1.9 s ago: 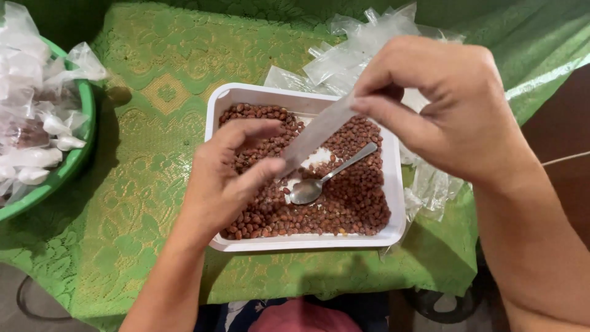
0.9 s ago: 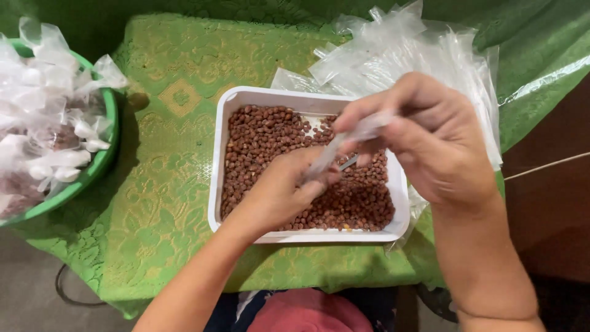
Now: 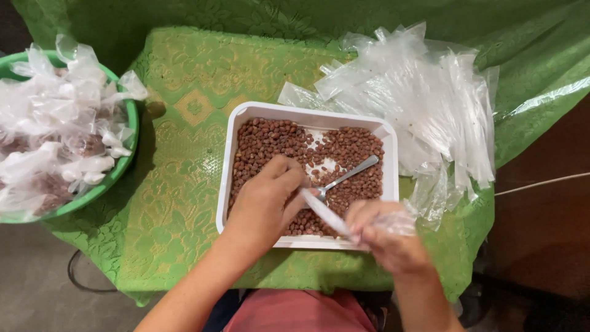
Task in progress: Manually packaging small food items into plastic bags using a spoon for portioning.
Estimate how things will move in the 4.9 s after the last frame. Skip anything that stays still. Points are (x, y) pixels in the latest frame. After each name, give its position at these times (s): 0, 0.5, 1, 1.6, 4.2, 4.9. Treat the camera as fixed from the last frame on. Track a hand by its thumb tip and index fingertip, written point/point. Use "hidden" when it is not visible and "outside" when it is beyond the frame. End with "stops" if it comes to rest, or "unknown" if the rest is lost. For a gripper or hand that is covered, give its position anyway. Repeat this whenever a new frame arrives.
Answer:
small clear plastic bag: (334, 219) (330, 204) (317, 176) (315, 202) hidden hidden
left hand: (315, 192)/(302, 191) (337, 216)/(335, 211) (312, 184)/(312, 180) (311, 195)/(319, 208) unknown
right hand: (363, 235)/(353, 237) (335, 187)/(335, 189) (305, 203)/(314, 192) (314, 200)/(314, 201) (418, 49)/(435, 33) (369, 131)/(367, 132)

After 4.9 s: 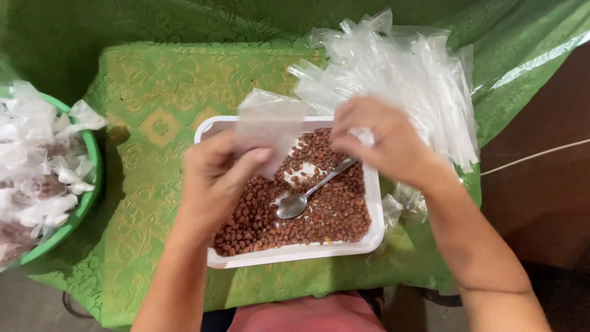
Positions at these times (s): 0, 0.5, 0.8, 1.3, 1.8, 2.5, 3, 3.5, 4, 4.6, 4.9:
small clear plastic bag: (267, 138) (252, 181) (277, 199) (275, 205) (278, 211) (277, 222) (283, 226) (282, 225) (275, 223) (278, 200) (269, 195)
metal spoon: (315, 188) (309, 197) (337, 214) (378, 189) (383, 188) (389, 189) (387, 188) (378, 191) (350, 191) (321, 168) (345, 160)
left hand: (267, 151)/(273, 144) (251, 184)/(254, 178) (277, 203)/(274, 200) (284, 207)/(285, 195) (283, 208)/(297, 200) (302, 218)/(313, 209) (300, 222)/(317, 228) (298, 215)/(296, 237) (292, 209)/(308, 221) (310, 213)/(309, 197) (287, 200)/(293, 182)
right hand: (336, 139)/(335, 140) (332, 192)/(329, 188) (353, 210)/(354, 217) (409, 190)/(396, 189) (424, 191)/(413, 186) (430, 191)/(418, 185) (428, 188)/(414, 185) (413, 191)/(402, 186) (374, 191)/(371, 185) (374, 166)/(386, 182) (401, 144)/(398, 142)

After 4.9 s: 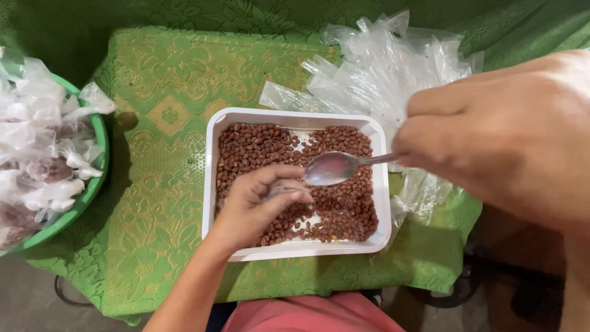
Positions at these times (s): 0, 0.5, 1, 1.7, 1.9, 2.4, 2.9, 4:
small clear plastic bag: (284, 191) (269, 191) (265, 194) (287, 201) (295, 207) (300, 212) (299, 217) (285, 201)
metal spoon: (371, 160) (331, 163) (335, 155) (352, 176) (366, 181) (364, 184) (359, 181) (357, 177)
left hand: (303, 197)/(309, 179) (283, 190)/(283, 169) (288, 204)/(284, 172) (303, 215)/(302, 172) (312, 220)/(314, 175) (315, 226)/(321, 184) (312, 231)/(320, 193) (303, 211)/(306, 177)
right hand: (427, 148)/(424, 145) (347, 161)/(348, 165) (365, 151)/(358, 149) (396, 171)/(383, 167) (413, 180)/(402, 175) (414, 184)/(403, 178) (410, 181)/(400, 176) (409, 178)/(399, 171)

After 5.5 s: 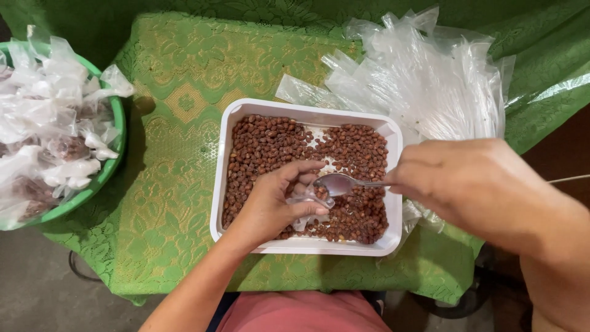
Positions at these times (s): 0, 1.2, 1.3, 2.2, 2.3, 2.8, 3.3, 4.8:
small clear plastic bag: (309, 197) (301, 201) (329, 196) (348, 185) (320, 168) (341, 190) (325, 206) (346, 234)
metal spoon: (368, 184) (333, 206) stops
left hand: (325, 214)/(322, 167) (289, 215)/(281, 171) (280, 210)/(273, 174) (320, 216)/(327, 222) (314, 204)/(328, 203) (325, 214)/(323, 224) (338, 209)/(348, 206) (361, 234)/(364, 230)
right hand: (404, 190)/(398, 191) (325, 205)/(322, 208) (357, 204)/(353, 205) (401, 189)/(415, 159) (363, 200)/(391, 112) (366, 175)/(354, 115) (316, 206)/(292, 189) (328, 228)/(321, 233)

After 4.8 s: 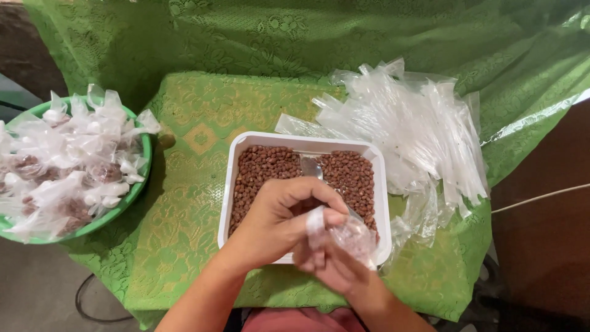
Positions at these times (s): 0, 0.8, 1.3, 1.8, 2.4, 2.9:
small clear plastic bag: (334, 231) (316, 262) (331, 224) (305, 187) (307, 194) (307, 213)
left hand: (340, 218)/(342, 215) (346, 249)/(352, 254) (327, 231)/(323, 229) (306, 191)/(304, 189) (302, 198)/(308, 213) (315, 223)/(313, 206)
right hand: (322, 234)/(315, 239) (313, 224)/(315, 228) (349, 219)/(349, 216) (315, 207)/(325, 195) (314, 197)/(315, 197) (319, 215)/(318, 215)

